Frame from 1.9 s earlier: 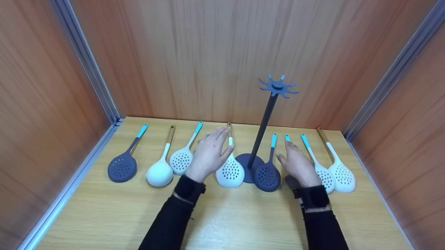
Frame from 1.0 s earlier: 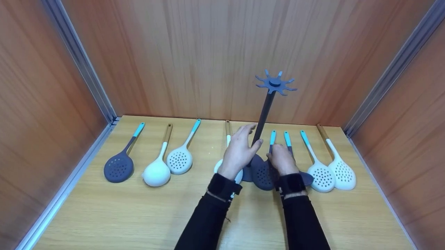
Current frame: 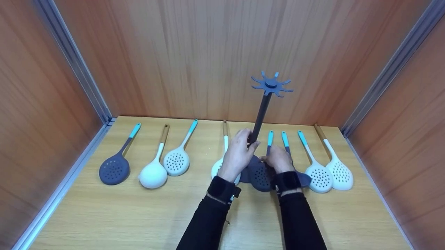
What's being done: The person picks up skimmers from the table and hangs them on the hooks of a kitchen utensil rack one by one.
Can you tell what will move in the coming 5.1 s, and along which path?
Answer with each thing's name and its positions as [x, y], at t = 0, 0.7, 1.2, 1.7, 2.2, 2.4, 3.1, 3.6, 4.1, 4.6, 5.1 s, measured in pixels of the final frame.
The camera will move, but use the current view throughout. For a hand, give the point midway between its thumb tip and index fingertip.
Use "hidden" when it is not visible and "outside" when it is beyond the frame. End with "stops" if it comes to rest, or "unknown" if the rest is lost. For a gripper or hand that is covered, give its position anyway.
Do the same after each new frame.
dark gray skimmer with turquoise handle: [266, 164] [267, 160] [272, 147] [276, 137] [276, 130] [277, 125] [282, 121] [284, 119] stops
right hand: [261, 159] [266, 159] [270, 145] [274, 138] [273, 132] [274, 129] [278, 124] [280, 122] stops

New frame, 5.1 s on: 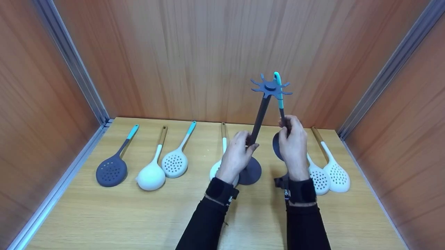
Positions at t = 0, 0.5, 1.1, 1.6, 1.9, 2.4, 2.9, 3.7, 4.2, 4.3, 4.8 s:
dark gray skimmer with turquoise handle: [283, 119] [283, 120] [277, 120] [272, 122] [268, 123] [266, 123] stops
right hand: [280, 123] [279, 123] [274, 124] [267, 127] [265, 127] [263, 126] [266, 128] [278, 136] [283, 140] [282, 142] [283, 148]

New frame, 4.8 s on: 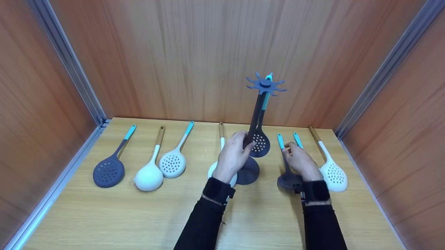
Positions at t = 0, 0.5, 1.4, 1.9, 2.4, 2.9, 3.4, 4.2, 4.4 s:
right hand: [281, 148] [281, 150] [283, 165] [279, 171] [277, 180] [275, 183] [278, 180] [277, 168] [277, 161]

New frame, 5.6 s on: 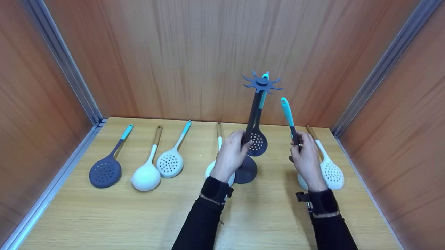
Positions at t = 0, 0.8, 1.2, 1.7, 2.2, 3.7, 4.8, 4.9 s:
dark gray skimmer with turquoise handle: [296, 139] [294, 135] [295, 135] [295, 134] [294, 131] [288, 128] [278, 131] [277, 131]
right hand: [291, 139] [289, 137] [289, 136] [290, 132] [291, 128] [284, 124] [274, 129] [274, 129]

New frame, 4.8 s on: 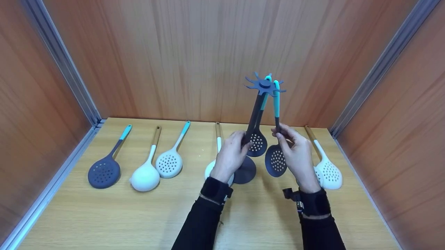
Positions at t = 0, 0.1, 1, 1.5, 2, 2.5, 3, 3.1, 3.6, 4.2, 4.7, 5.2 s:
dark gray skimmer with turquoise handle: [277, 131] [277, 132] [266, 133] stops
right hand: [274, 129] [273, 130] [263, 135] [276, 130] [288, 131] [288, 135] [290, 137] [291, 138] unknown

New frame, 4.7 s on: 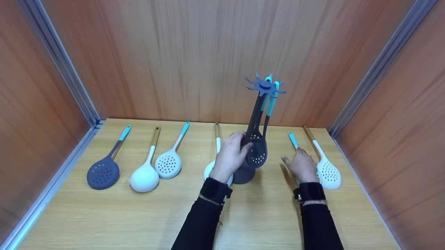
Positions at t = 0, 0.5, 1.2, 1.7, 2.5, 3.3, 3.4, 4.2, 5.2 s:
white skimmer with turquoise handle: [304, 162] [304, 162] [304, 162] [302, 162] [297, 159] [297, 156] [297, 155] [299, 150] [298, 141]
right hand: [287, 152] [288, 154] [287, 154] [286, 154] [285, 155] [289, 153] [289, 152] [293, 146] [294, 136]

